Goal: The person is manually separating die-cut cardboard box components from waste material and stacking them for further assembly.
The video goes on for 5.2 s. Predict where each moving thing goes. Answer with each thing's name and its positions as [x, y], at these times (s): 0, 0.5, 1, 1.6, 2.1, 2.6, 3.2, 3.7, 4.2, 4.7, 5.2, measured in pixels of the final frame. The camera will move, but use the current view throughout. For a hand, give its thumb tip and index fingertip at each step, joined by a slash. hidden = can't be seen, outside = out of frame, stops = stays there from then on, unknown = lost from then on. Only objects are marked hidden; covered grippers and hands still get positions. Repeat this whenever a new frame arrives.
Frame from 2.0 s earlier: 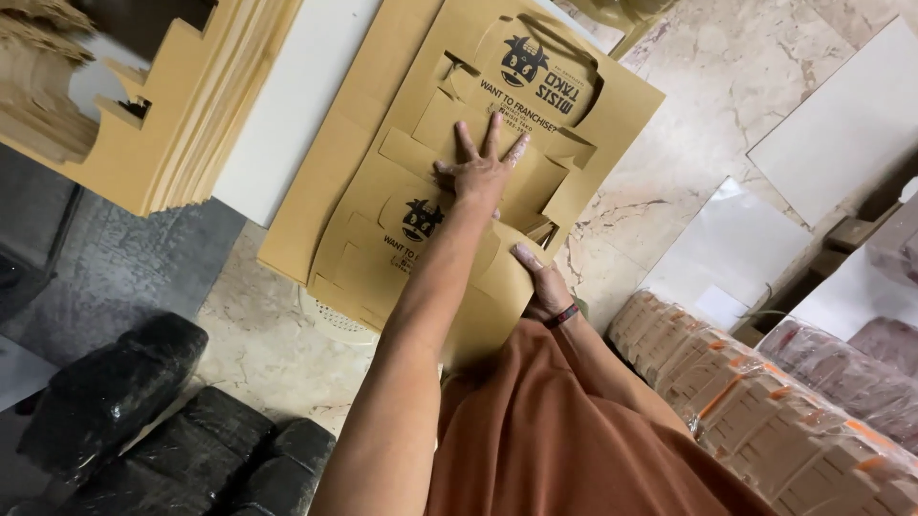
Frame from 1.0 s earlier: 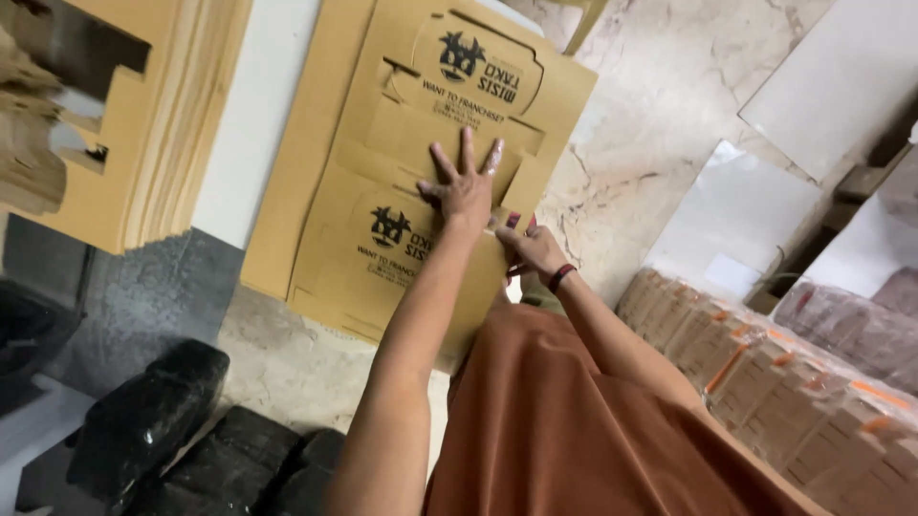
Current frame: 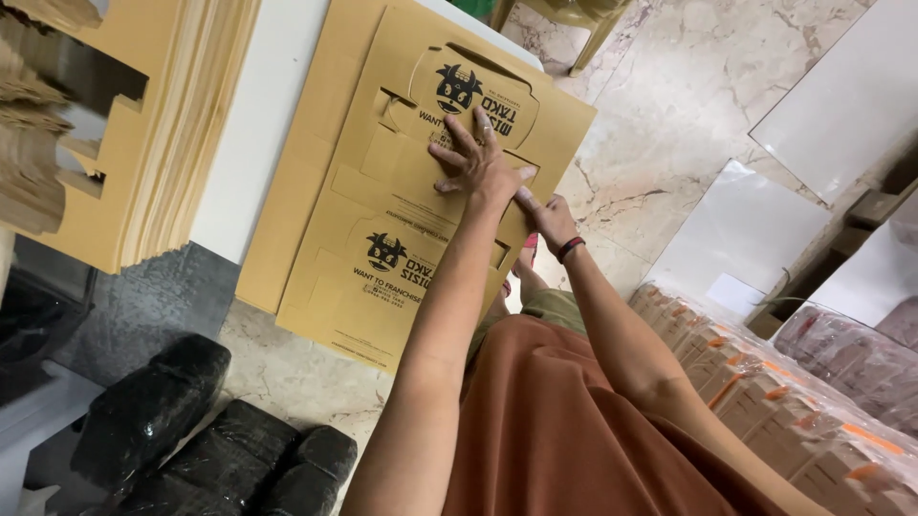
die-cut printed cardboard sheets: [430, 193] [433, 189] [432, 190] [437, 192] [420, 188] [430, 195] [431, 201] [434, 218] stops
left hand: [531, 170]/[475, 112] [497, 172]/[481, 109] [512, 176]/[484, 110] [488, 196]/[495, 138] [475, 194]/[489, 149] [448, 186]/[447, 145] [318, 271]/[293, 255] [423, 353]/[422, 308] [434, 357]/[419, 306] [320, 332]/[295, 312] [367, 348]/[342, 307]
right hand: [521, 193]/[522, 208] [520, 179]/[526, 199] [520, 186]/[521, 206] [520, 171]/[537, 181] [485, 195]/[516, 215] [528, 214]/[534, 220] [424, 348]/[449, 340] [462, 372]/[468, 361] [454, 378]/[473, 365] [468, 371]/[478, 357] [457, 379]/[462, 369]

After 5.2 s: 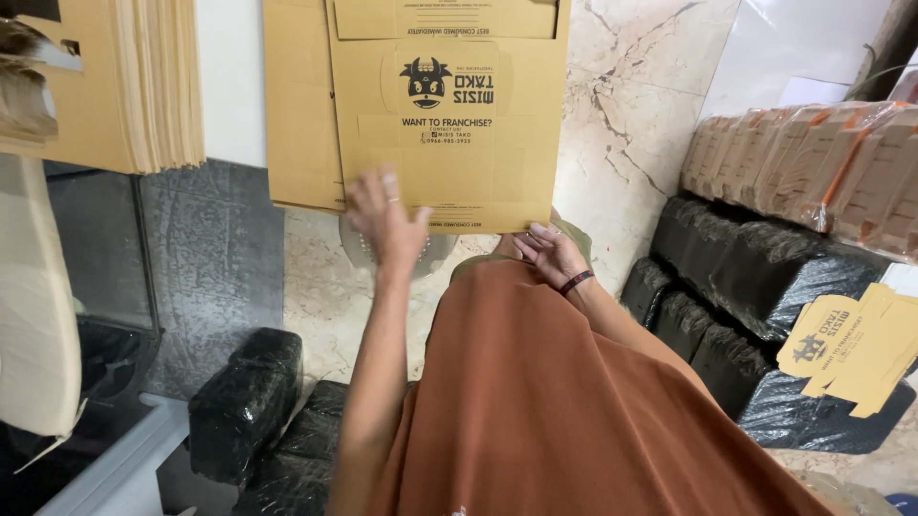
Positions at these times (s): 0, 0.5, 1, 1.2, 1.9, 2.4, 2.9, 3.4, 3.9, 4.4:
die-cut printed cardboard sheets: [448, 40] [453, 42] [451, 39] [441, 34] [425, 23] [432, 16] [428, 15] [432, 18] [435, 24] [440, 47]
left hand: [426, 210]/[385, 163] [497, 220]/[490, 148] [506, 224]/[491, 148] [504, 226]/[484, 148] [480, 211]/[474, 137] [483, 188]/[454, 113] [479, 179]/[456, 102] [337, 153]/[293, 140] [342, 200]/[310, 179] [466, 241]/[470, 244]
right hand: [533, 227]/[534, 221] [529, 224]/[532, 226] [528, 219]/[535, 222] [513, 204]/[522, 228] [475, 205]/[487, 225] [502, 168]/[500, 187] [511, 159]/[510, 177] [511, 130]/[536, 135] [504, 143]/[517, 145] [496, 167]/[501, 169]

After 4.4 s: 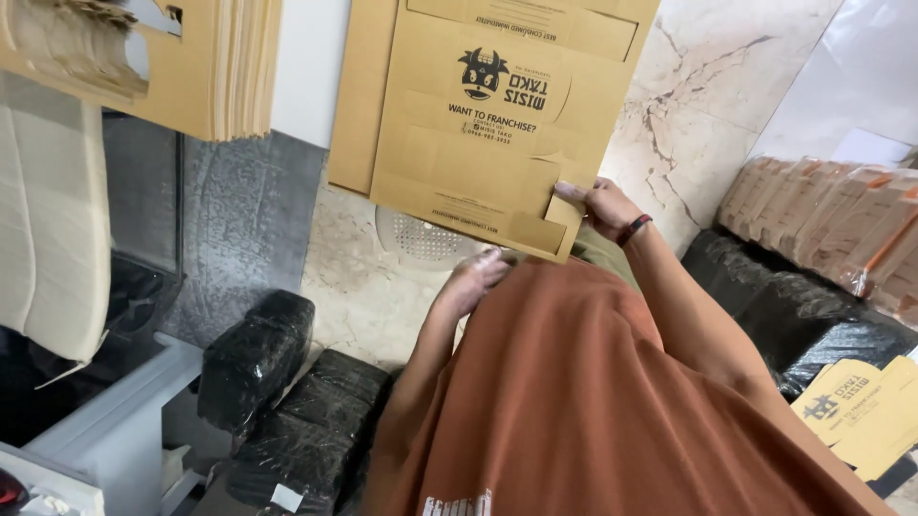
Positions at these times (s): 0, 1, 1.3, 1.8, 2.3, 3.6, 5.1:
die-cut printed cardboard sheets: [514, 57] [515, 36] [511, 38] [511, 30] [512, 30] [509, 29] [525, 28]
left hand: [502, 249]/[503, 250] [540, 149]/[541, 65] [533, 172]/[547, 94] [543, 144]/[550, 73] [538, 144]/[550, 67] [548, 145]/[543, 65] [535, 99]/[534, 66]
right hand: [547, 184]/[550, 185] [567, 148]/[555, 159] [562, 140]/[556, 160] [559, 143]/[555, 154] [556, 143]/[552, 153] [553, 138]/[545, 158] [528, 100]/[530, 100]

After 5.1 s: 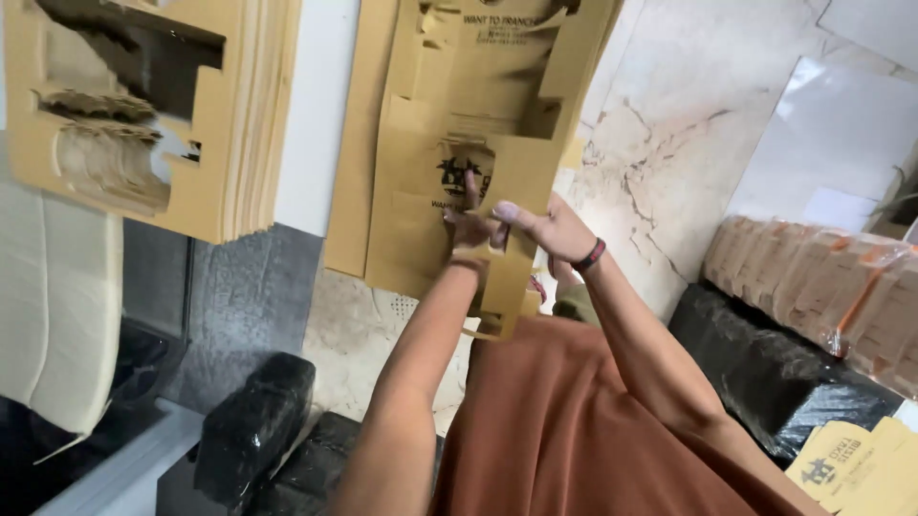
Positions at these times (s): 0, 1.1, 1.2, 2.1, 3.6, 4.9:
die-cut printed cardboard sheets: [480, 143] [523, 153] [528, 155] [435, 144] [442, 130] [447, 126]
left hand: [504, 184]/[499, 160] [447, 131]/[437, 122] [465, 141]/[463, 129] [517, 239]/[519, 223] [492, 269]/[452, 258] [558, 18]/outside
right hand: [486, 202]/[490, 198] [591, 177]/[587, 174] [601, 184]/[597, 177] [372, 42]/outside outside outside

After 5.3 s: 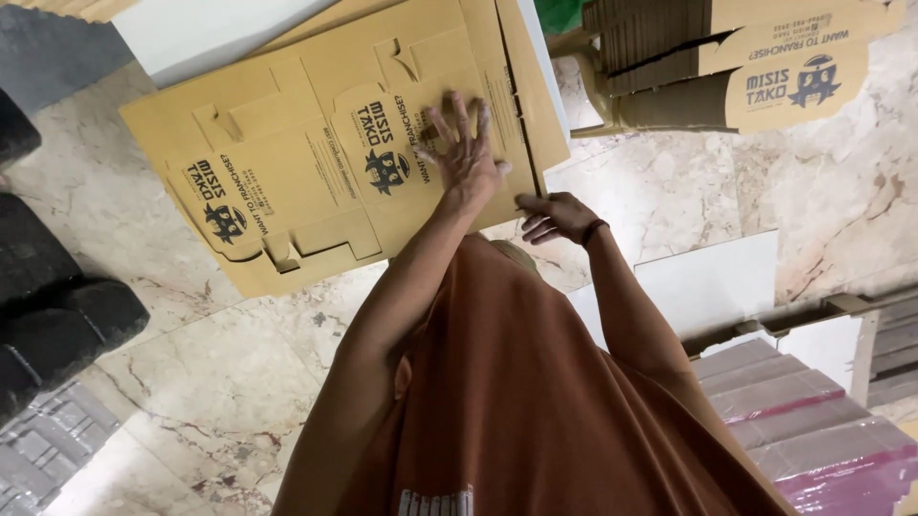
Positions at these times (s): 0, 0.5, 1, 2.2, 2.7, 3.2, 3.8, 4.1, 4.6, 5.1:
die-cut printed cardboard sheets: [351, 151] [356, 145] [356, 145] [354, 148] [366, 152] [361, 141] [373, 135] [369, 128] [368, 135] [371, 135]
left hand: [508, 165]/[478, 99] [499, 178]/[476, 109] [445, 193]/[474, 144] [431, 191]/[476, 149] [470, 186]/[481, 153] [446, 170]/[479, 176] [481, 159]/[518, 164] [500, 170]/[521, 172] [485, 130]/[504, 123] [410, 190]/[450, 154]
right hand: [523, 198]/[525, 213] [516, 199]/[513, 222] [533, 195]/[522, 212] [455, 203]/[449, 216] [444, 195]/[452, 198] [443, 186]/[444, 190] [540, 171]/[532, 189] [538, 184]/[540, 213] [535, 175]/[540, 190] [432, 203]/[439, 216]

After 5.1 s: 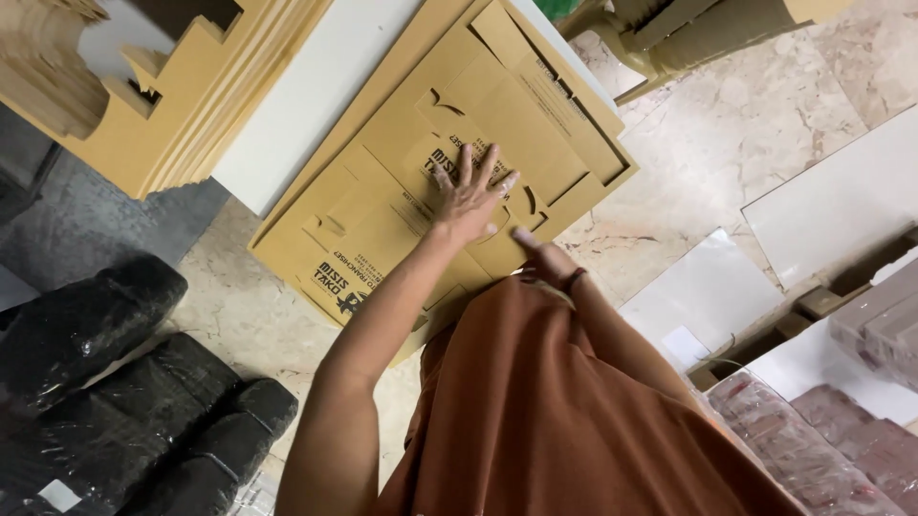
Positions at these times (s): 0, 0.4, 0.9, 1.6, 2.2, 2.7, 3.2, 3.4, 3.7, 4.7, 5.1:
die-cut printed cardboard sheets: [438, 186] [439, 190] [430, 179] [443, 194] [450, 169] [462, 168] [501, 165] [506, 169] [487, 218] [458, 239] [449, 232]
cut-out cardboard box blanks: hidden hidden hidden hidden hidden hidden [533, 121] [531, 122] [519, 117] [601, 67] outside
left hand: [488, 221]/[513, 174] [494, 217]/[524, 175] [500, 195]/[534, 176] [502, 173]/[517, 146] [523, 20]/[542, 8] outside [532, 33]/outside [500, 51]/outside [470, 99]/outside [393, 30]/outside [494, 40]/outside
right hand: [513, 226]/[522, 235] [524, 213]/[536, 213] [506, 230]/[515, 241] [609, 185]/[599, 200] [606, 162]/[606, 166] [640, 120]/[620, 156] [617, 141]/[629, 147] [626, 132]/[623, 149] [586, 151]/[618, 164] [670, 112]/[666, 121] [784, 47]/[811, 51]

